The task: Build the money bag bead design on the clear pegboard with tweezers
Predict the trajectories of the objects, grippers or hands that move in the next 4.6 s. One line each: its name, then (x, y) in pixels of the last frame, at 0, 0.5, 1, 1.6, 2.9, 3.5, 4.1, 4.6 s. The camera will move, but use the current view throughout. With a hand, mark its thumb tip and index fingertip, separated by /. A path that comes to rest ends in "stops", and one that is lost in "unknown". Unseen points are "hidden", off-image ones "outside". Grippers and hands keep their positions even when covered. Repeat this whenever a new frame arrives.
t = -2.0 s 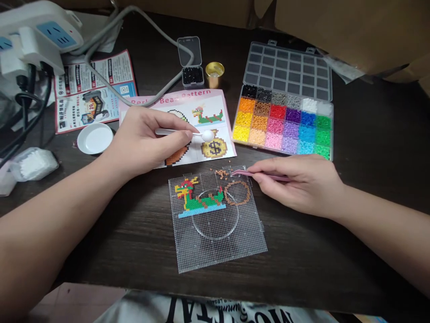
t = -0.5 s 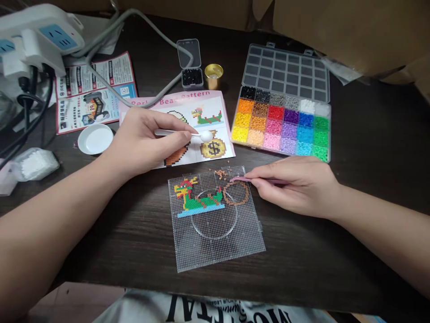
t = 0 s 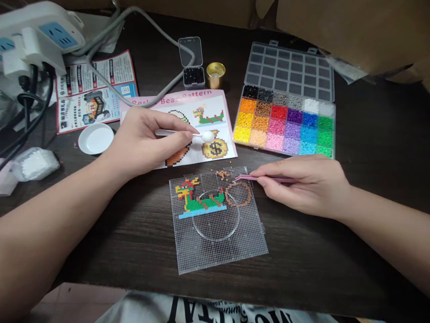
small white plastic spoon: (194, 135) (195, 136) (194, 135) (189, 131) (183, 118) stops
pink curved tweezers: (265, 179) (262, 179) (263, 180) (266, 158) (268, 175) (267, 175) (265, 180) (265, 178)
left hand: (191, 136)/(198, 136) (190, 137)/(196, 138) (192, 136)/(198, 138) (189, 134)/(194, 136) (176, 123)/(181, 117) stops
right hand: (259, 181)/(249, 179) (256, 183)/(248, 182) (255, 182)/(246, 183) (268, 168)/(257, 157) (261, 181)/(257, 179) (262, 179)/(258, 181) (258, 183)/(252, 185) (259, 183)/(254, 183)

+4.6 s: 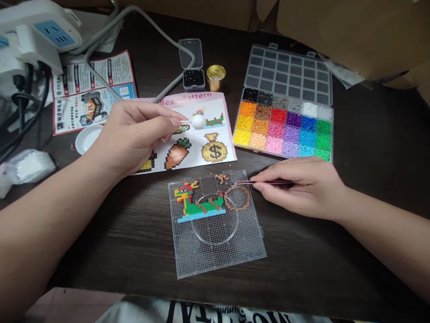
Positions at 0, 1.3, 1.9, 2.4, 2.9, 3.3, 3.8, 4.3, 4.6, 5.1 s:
small white plastic spoon: (185, 122) (186, 123) (186, 123) (186, 123) (187, 125) (181, 138) (182, 146) (187, 146) stops
pink curved tweezers: (265, 182) (263, 182) (266, 182) (266, 183) (267, 173) (265, 169) (259, 172) stops
left hand: (179, 126)/(183, 122) (180, 125)/(183, 120) (179, 125)/(183, 121) (180, 125)/(181, 121) (184, 126)/(187, 127) (184, 138)/(183, 148) (187, 145)/(191, 151) (189, 148)/(197, 150) stops
right hand: (259, 187)/(254, 187) (257, 185)/(251, 188) (259, 187)/(253, 189) (260, 187)/(252, 188) (257, 183)/(252, 177) (255, 172)/(254, 175) (251, 175)/(250, 178) stops

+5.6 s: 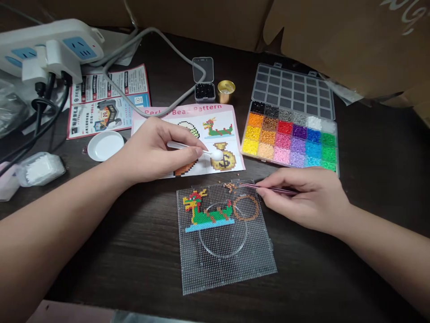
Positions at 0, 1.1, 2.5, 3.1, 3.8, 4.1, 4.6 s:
small white plastic spoon: (198, 151) (200, 155) (201, 155) (186, 117) (191, 120) (191, 121) (193, 122)
left hand: (203, 153)/(207, 158) (203, 158)/(208, 159) (205, 160)/(210, 159) (181, 120)/(174, 130) (185, 122)/(184, 126) (185, 122)/(181, 130) (184, 129)/(188, 132)
right hand: (259, 192)/(258, 194) (261, 189)/(261, 193) (261, 199)/(260, 203) (260, 196)/(259, 201) (259, 199)/(259, 202) (259, 199)/(259, 201) (257, 199)/(256, 200)

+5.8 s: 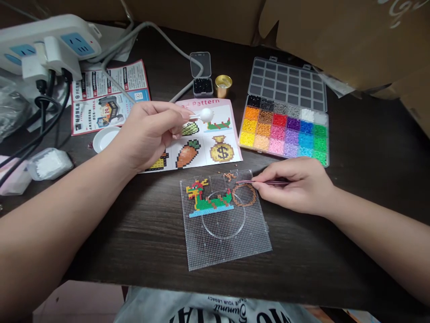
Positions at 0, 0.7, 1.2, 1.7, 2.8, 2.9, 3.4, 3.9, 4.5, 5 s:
left hand: (186, 123)/(187, 126) (186, 122)/(188, 125) (187, 122)/(186, 128) (187, 120)/(190, 119) stops

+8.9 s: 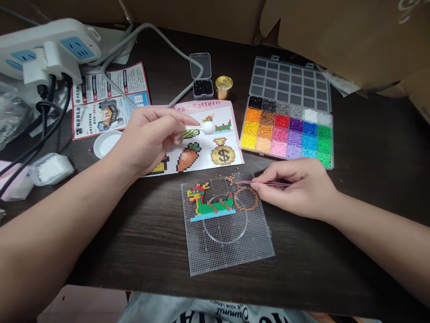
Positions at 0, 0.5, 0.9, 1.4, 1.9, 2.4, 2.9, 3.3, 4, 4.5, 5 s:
small white plastic spoon: (195, 127) (195, 127) (193, 123) (190, 133) (186, 142) stops
left hand: (182, 130)/(195, 124) (183, 130)/(194, 124) (183, 129)/(195, 123) (178, 132)/(192, 129) (175, 135)/(180, 140) (174, 137)/(182, 139) stops

